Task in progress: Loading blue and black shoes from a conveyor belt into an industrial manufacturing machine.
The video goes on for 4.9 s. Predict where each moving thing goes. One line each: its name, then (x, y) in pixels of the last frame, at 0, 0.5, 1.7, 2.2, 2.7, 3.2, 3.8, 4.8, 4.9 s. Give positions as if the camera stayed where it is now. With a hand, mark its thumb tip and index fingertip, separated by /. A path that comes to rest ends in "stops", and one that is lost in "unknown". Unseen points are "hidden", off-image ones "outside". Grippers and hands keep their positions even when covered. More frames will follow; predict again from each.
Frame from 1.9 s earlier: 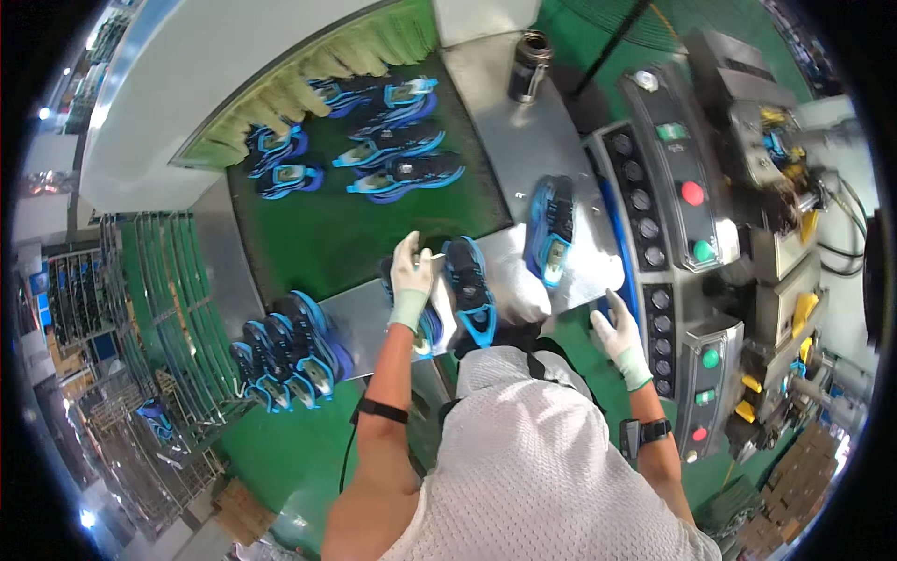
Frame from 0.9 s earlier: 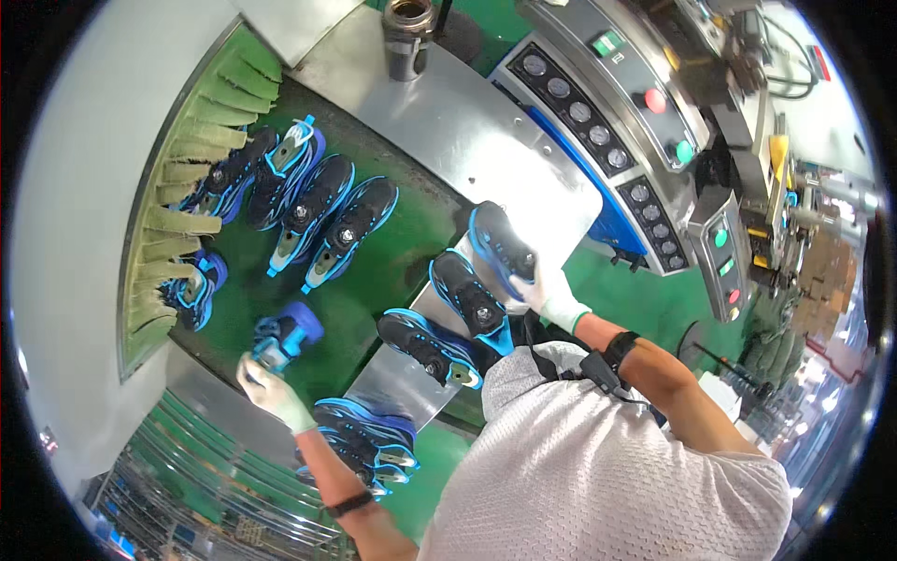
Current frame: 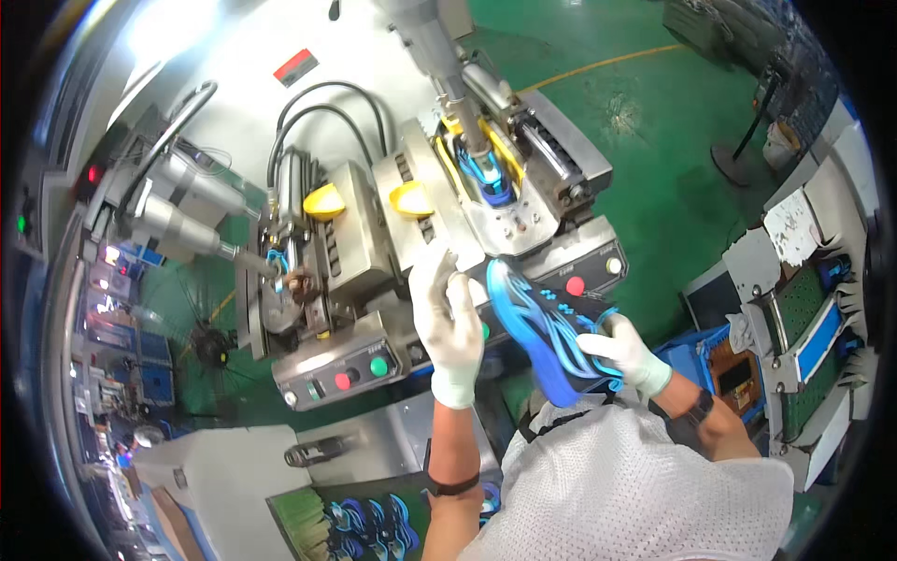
blue and black shoe: (549, 331) (641, 297) (492, 168) (474, 149) stops
blue and black shoe: (464, 499) (464, 499) (464, 499) (464, 499) (439, 485) (590, 382) (811, 277) hidden hidden
blue and black shoe: (485, 173) (480, 170) (440, 448) (435, 461) (431, 459) (642, 382) (825, 361) hidden hidden
left hand: (458, 279)/(442, 250) (490, 178)/(457, 174) (470, 462)/(447, 475) (480, 505)/(457, 511) (461, 485)/(439, 492) (594, 420)/(577, 389) (797, 308)/(806, 277) (400, 520)/(387, 520) (424, 519)/(406, 517)
right hand: (579, 337)/(572, 324) (669, 321)/(654, 320) (481, 178)/(487, 159) (492, 383)/(458, 355) (451, 454)/(451, 432) (643, 402)/(651, 383) (826, 357)/(834, 368) (577, 374)/(573, 354) (581, 381)/(579, 360)

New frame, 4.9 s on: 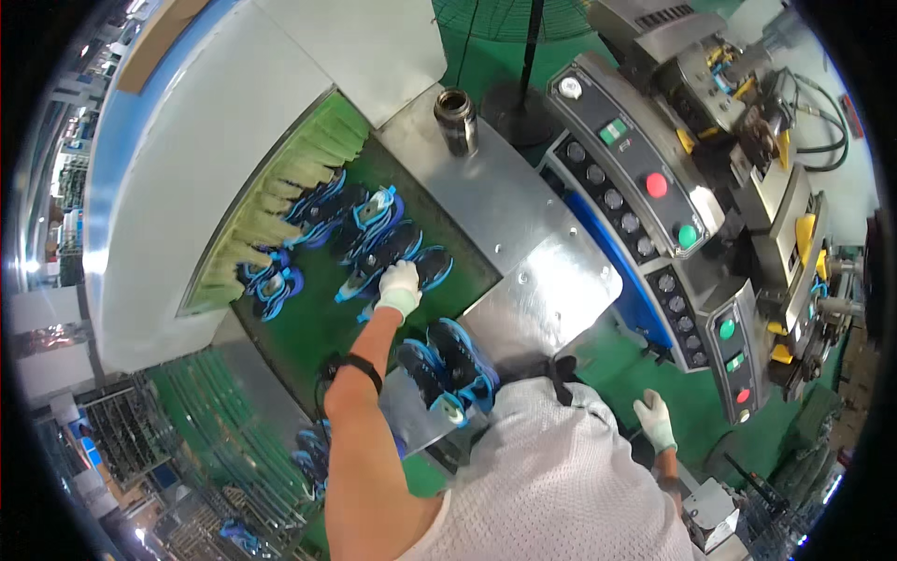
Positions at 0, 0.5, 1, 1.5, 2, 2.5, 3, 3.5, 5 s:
blue and black shoe: (741, 99) (741, 99) (741, 99) (684, 96) (658, 131) (506, 327) (489, 333) (501, 330) (501, 330)
blue and black shoe: (416, 276) (516, 266) (740, 285) (774, 320) (752, 183) (683, 108) (686, 101) (713, 78) (713, 78)
blue and black shoe: (276, 289) (276, 289) (276, 289) (276, 289) (276, 289) (276, 289) (276, 289) (276, 289) (680, 373)
left hand: (421, 293)/(409, 269) (489, 294)/(476, 240) (705, 130)/(698, 97) (668, 78)/(655, 59) (618, 126)/(612, 130) (496, 360)/(478, 357) (508, 360)/(487, 354) (325, 324)/(303, 333) (750, 385)/(774, 367)
right hand: (638, 405)/(648, 393) (603, 311)/(595, 295) (748, 335)/(732, 290) (768, 368)/(758, 322) (765, 212)/(753, 195) (679, 101)/(679, 101) (691, 87)/(693, 82) (657, 246)/(671, 204) (708, 436)/(705, 415)

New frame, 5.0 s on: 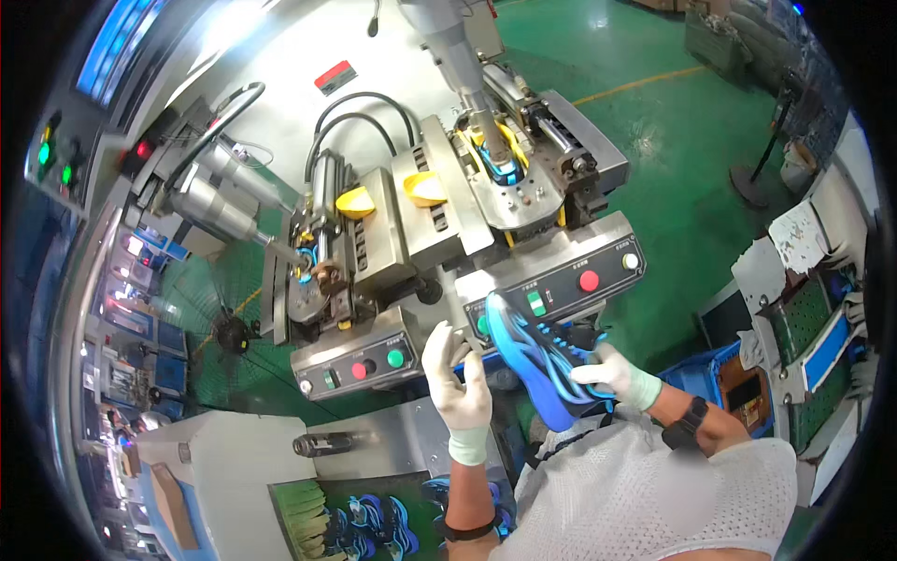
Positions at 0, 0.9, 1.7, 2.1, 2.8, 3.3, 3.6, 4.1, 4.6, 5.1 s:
blue and black shoe: (498, 158) (498, 158) (503, 204) (479, 394) (465, 456) (465, 457) (456, 459) (512, 430) (811, 397) (833, 378)
blue and black shoe: (472, 522) (472, 522) (472, 522) (472, 522) (472, 522) (472, 522) (465, 523) (455, 439) (787, 326) (828, 293)
blue and black shoe: (544, 359) (615, 284) (616, 250) (512, 185) (496, 166) stops
left hand: (472, 357)/(452, 330) (492, 203)/(473, 199) (475, 228)/(471, 228) (467, 436)/(458, 424) (496, 465)/(473, 480) (493, 524)/(485, 521) (505, 512)/(499, 514) (480, 485)/(473, 475) (740, 383)/(752, 369) (801, 316)/(809, 301)
right hand: (570, 374)/(561, 363) (659, 281)/(632, 272) (630, 266)/(622, 253) (505, 187)/(518, 177) (514, 331)/(489, 301) (495, 455)/(473, 423) (476, 462)/(462, 436) (524, 439)/(535, 404) (800, 411)/(812, 405) (840, 359)/(852, 361)

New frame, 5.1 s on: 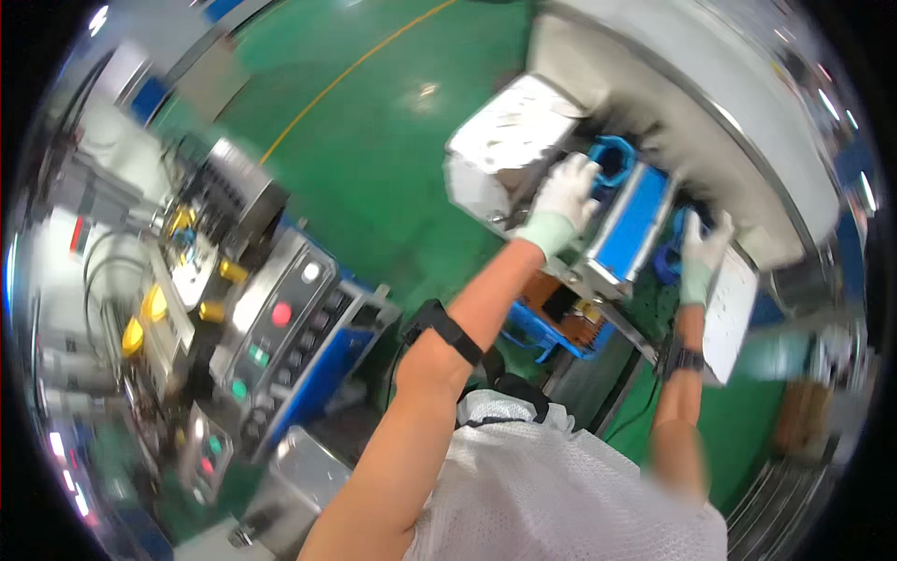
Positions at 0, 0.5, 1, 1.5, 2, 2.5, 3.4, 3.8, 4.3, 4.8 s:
blue and black shoe: (681, 245) (604, 202) hidden hidden hidden hidden hidden hidden hidden hidden
blue and black shoe: (140, 384) (140, 384) (140, 384) (140, 384) (140, 384) (173, 382) (244, 516) (357, 545) (385, 530) (375, 535)
blue and black shoe: (349, 552) (349, 552) (352, 540) (272, 546) (195, 401) (202, 348) (163, 382) (180, 348) (149, 379) (149, 379)
left hand: (587, 199)/(591, 177) (316, 503)/(315, 499) (363, 539)/(354, 544) (276, 550)/(273, 547) (174, 437)/(167, 430) (176, 383)/(167, 386) (266, 542)/(270, 541) (383, 557)/(392, 560) (396, 516)/(406, 530) outside
right hand: (686, 216)/(711, 210) (404, 370)/(393, 345) (363, 409)/(352, 391) (272, 500)/(297, 501) (207, 402)/(213, 398) (206, 367)/(222, 340) (160, 379)/(161, 376) (180, 359)/(180, 356) (198, 431)/(174, 421) (320, 463)/(298, 452)

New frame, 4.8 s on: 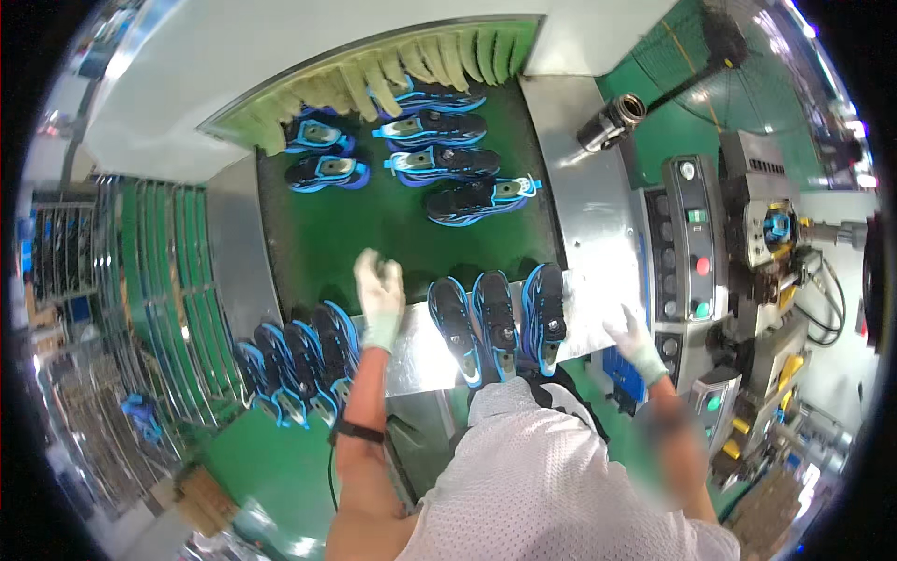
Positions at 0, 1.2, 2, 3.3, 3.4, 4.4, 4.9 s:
blue and black shoe: (544, 316) (544, 316) (544, 316) (544, 316) (544, 316) (544, 316) (575, 346)
blue and black shoe: (774, 419) (774, 419) (748, 405) (567, 321) (569, 317) (577, 301) (625, 405)
blue and black shoe: (327, 173) (640, 320) (693, 509) (752, 403) (756, 410) (771, 423) (771, 423)
left hand: (395, 264)/(372, 251) (632, 357)/(640, 348) (747, 406)/(759, 385) (544, 330)/(524, 306) (544, 330)/(522, 307) (532, 354)/(501, 319) (564, 356)/(552, 344)
right hand: (606, 330)/(625, 302) (604, 360)/(631, 333) (672, 524)/(670, 503) (750, 391)/(744, 393) (751, 391)/(749, 394) (557, 328)/(588, 307) (613, 413)/(617, 406)

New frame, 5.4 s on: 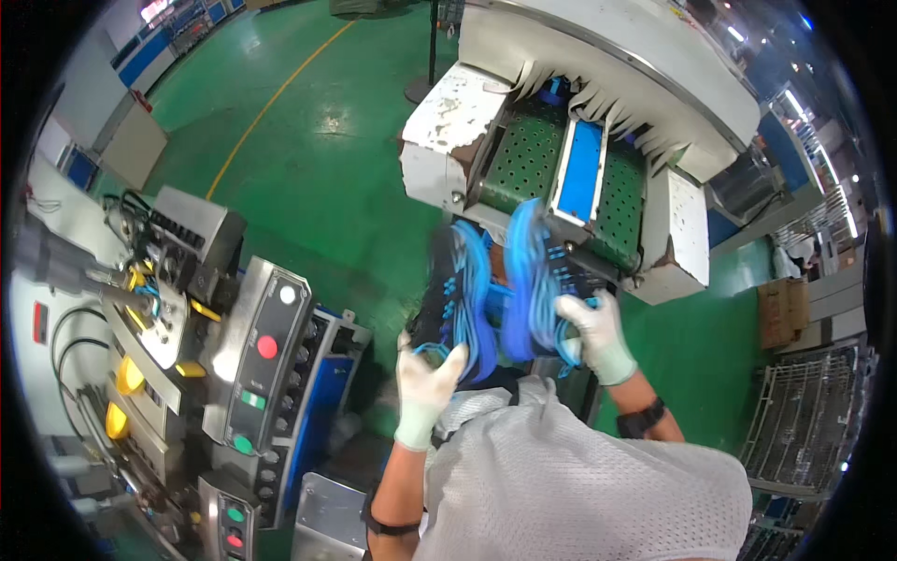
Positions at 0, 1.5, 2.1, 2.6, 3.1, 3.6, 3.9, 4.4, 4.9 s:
blue and black shoe: (134, 490) (134, 490) (134, 490) (134, 490) (153, 466) (158, 480) (193, 549) (393, 554) (420, 548)
blue and black shoe: hidden outside outside (254, 508) (227, 427) (204, 429) (160, 481) (163, 451) (169, 482)
left hand: (461, 348)/(433, 324) outside outside outside (159, 474)/(154, 485) (163, 497)/(170, 500) outside (420, 555)/(429, 557) (419, 523)/(433, 530)
right hand: (559, 305)/(561, 288) (397, 386)/(388, 372) (362, 560)/outside (253, 518)/(242, 507) (235, 446)/(222, 429) (196, 453)/(189, 424) (151, 482)/(151, 479) (156, 462)/(157, 460) (168, 472)/(161, 460)

